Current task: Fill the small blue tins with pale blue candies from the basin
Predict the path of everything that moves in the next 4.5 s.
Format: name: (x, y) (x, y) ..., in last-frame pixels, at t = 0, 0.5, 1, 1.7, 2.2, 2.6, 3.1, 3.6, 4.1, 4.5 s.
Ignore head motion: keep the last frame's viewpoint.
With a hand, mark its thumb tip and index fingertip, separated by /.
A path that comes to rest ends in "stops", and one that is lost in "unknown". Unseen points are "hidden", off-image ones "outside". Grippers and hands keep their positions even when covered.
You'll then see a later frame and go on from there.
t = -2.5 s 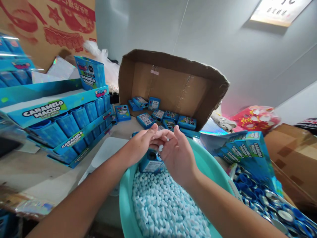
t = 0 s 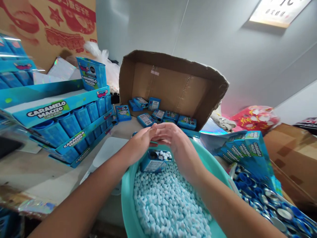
small blue candy tin: (155, 161) (156, 161) (153, 163) (155, 163) (155, 161) (154, 163) (157, 163) (161, 161) (162, 159) (162, 158)
left hand: (164, 125)/(170, 133) (165, 134)/(165, 135) (167, 133)/(166, 135) (166, 134)/(167, 135) (167, 134)/(167, 134) (167, 132)/(166, 134) (156, 153)/(170, 140) (167, 152)/(170, 144) (160, 162)/(171, 149) (161, 165)/(169, 150)
right hand: (173, 124)/(156, 131) (170, 147)/(175, 156) (165, 155)/(166, 162) (171, 151)/(167, 156) (172, 147)/(163, 150) (163, 149)/(154, 151) (179, 151)/(171, 148) unknown

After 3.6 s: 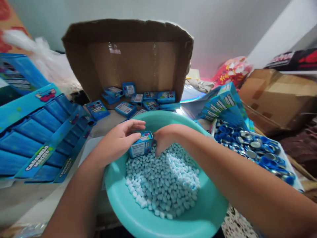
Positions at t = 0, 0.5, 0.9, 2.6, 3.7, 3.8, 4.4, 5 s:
handful of pale blue candies: hidden hidden hidden (143, 128) (141, 127) (141, 131) (139, 140) hidden
left hand: (143, 134)/(146, 126) (141, 146)/(150, 130) (142, 149)/(149, 132) (148, 155)/(150, 145) (147, 150)/(150, 138) (148, 151)/(151, 139) (147, 146)/(150, 140) (146, 147)/(147, 140)

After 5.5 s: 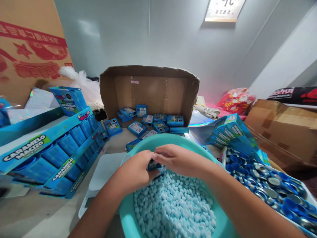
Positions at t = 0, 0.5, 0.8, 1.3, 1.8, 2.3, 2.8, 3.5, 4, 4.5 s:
small blue candy tin: (156, 167) (157, 162) (156, 163) (157, 161) (155, 162) (155, 162) (157, 160) (121, 131) (109, 158) (106, 159)
left hand: (159, 170)/(159, 162) (157, 166)/(156, 156) (155, 164)/(155, 160) (153, 167)/(151, 166) (154, 167)/(153, 166) (150, 165)/(151, 163) (150, 167)/(155, 163) (119, 137)/(110, 137) (111, 150)/(100, 152) (87, 136)/(92, 143)
right hand: (152, 155)/(161, 165) (158, 148)/(167, 156) (162, 152)/(166, 157) (161, 150)/(170, 156) (160, 156)/(170, 161) (161, 159)/(170, 162) (163, 162)/(170, 161) (154, 216)/(146, 176) (160, 214)/(137, 174) unknown

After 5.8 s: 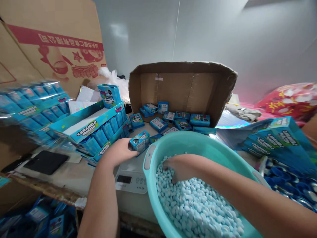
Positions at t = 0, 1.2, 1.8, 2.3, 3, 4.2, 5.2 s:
small blue candy tin: (140, 143) (166, 135) (181, 131) (177, 133) (167, 138) (185, 129) (165, 137)
left hand: (139, 152)/(139, 149) (152, 140)/(164, 131) (157, 141)/(162, 126) (158, 142)/(161, 128) (158, 146)/(168, 134) (159, 143)/(156, 123) (151, 142)/(156, 132)
right hand: (175, 182)/(164, 172) (177, 134)/(168, 132) (187, 130)/(177, 135) (185, 132)/(176, 135) (177, 132)/(171, 138) (192, 129)/(185, 132) (183, 127)/(167, 137)

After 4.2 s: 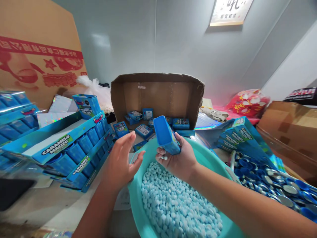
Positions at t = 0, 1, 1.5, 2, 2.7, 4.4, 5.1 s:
small blue candy tin: (166, 135) (147, 145) (152, 152) (158, 147) (147, 147) (119, 161) (114, 160)
left hand: (141, 152)/(135, 133) (134, 152)/(137, 141) (140, 155)/(147, 154) (139, 151)/(140, 139) (142, 158)/(149, 156) (119, 168)/(118, 155) (102, 138)/(107, 138)
right hand: (172, 134)/(165, 139) (163, 133)/(149, 145) (161, 139)/(149, 149) (164, 139)/(157, 144) (158, 142)/(147, 146) (154, 190)/(147, 170) (157, 175)/(154, 176)

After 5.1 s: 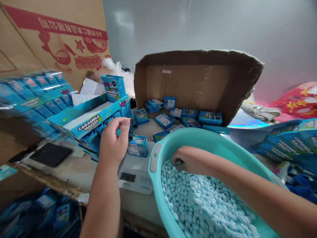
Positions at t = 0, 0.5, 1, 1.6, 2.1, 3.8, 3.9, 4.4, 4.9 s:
small blue candy tin: (138, 145) (138, 145) (138, 145) (147, 127) (158, 133) (167, 140) (167, 138) (151, 134) (141, 144)
left hand: (129, 121)/(131, 122) (129, 121)/(131, 121) (142, 145)/(130, 125) (146, 138)/(154, 126) (156, 146)/(168, 139) (161, 152)/(178, 147) (160, 151)/(175, 145) (148, 141)/(147, 127) (140, 144)/(138, 138)
right hand: (178, 168)/(175, 168) (175, 167)/(174, 169) (173, 171)/(173, 168) (172, 172)/(172, 166) (172, 173)/(172, 167) (171, 171)/(170, 164) (172, 171)/(170, 165) (172, 172)/(170, 165) (181, 136)/(179, 139)

